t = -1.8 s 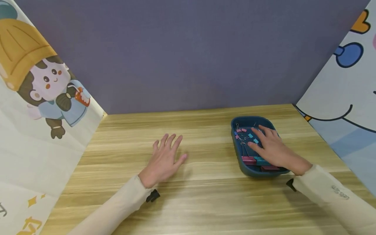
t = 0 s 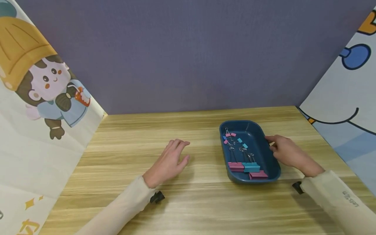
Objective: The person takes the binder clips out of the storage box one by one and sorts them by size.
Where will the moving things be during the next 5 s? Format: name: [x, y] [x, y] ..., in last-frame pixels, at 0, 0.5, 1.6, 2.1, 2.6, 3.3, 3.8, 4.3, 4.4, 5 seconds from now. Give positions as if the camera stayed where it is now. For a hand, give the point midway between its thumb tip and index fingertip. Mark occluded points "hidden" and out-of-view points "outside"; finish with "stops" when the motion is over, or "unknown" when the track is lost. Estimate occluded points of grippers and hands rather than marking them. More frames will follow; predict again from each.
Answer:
dark blue storage box: [250, 151] [240, 151] [227, 150] stops
large teal binder clip: [251, 167] [251, 167] [251, 167] [231, 164] [233, 162] [206, 147] [185, 143] [187, 144] stops
left hand: [190, 150] [195, 150] [226, 166] [229, 169] [231, 167] [204, 151] [184, 146] [185, 144] stops
right hand: [272, 144] [262, 143] [249, 142] stops

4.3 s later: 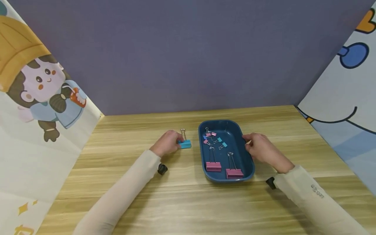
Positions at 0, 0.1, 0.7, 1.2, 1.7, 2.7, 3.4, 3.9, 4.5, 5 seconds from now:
large pink binder clip: [213, 166] [213, 166] [213, 166] [213, 166] [213, 166] [219, 163] [222, 162] [222, 154] [196, 148] [172, 145]
left hand: [183, 145] [185, 145] [186, 144] [195, 141] [212, 155] [217, 166] [222, 166] [224, 157] [198, 151] [175, 148]

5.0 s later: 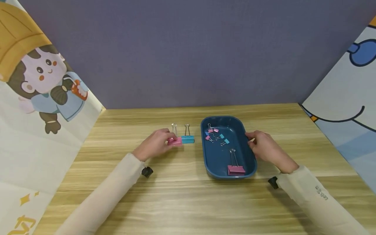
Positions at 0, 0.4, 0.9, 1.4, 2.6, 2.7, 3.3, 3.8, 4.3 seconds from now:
left hand: [177, 144] [173, 142] [177, 141] [179, 141] [212, 147] [216, 150] [234, 166] [237, 170] [236, 171]

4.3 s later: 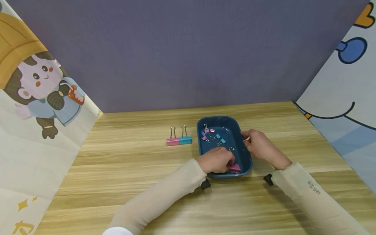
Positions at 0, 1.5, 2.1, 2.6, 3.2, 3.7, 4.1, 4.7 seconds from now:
large pink binder clip: [234, 168] [210, 152] [195, 149] [164, 146] [159, 145] [161, 143] [161, 143] hidden
left hand: [232, 170] [208, 155] [191, 153] [161, 150] [156, 148] [159, 145] [161, 143] [186, 139]

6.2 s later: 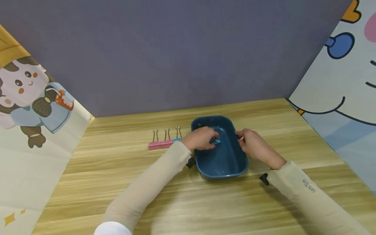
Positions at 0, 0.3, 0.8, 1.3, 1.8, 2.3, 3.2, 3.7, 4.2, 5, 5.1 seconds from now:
small teal binder clip: [218, 141] [218, 141] hidden hidden hidden hidden [201, 132] [184, 148] [182, 159] stops
left hand: [219, 144] [219, 141] [226, 135] [223, 138] [224, 140] [224, 139] [204, 135] [187, 150] [184, 162] [183, 154] [184, 150]

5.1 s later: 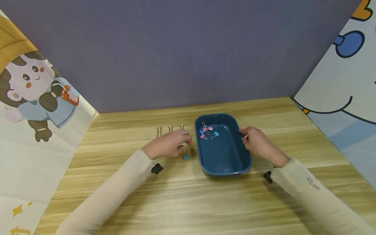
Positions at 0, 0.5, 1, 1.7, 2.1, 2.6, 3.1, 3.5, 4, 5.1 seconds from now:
small teal binder clip: [216, 134] [216, 134] [216, 134] hidden hidden hidden hidden hidden hidden [197, 140]
left hand: [187, 148] [200, 139] [218, 129] [229, 121] [226, 130] [223, 132] [223, 133] [224, 133] [221, 130] [199, 142]

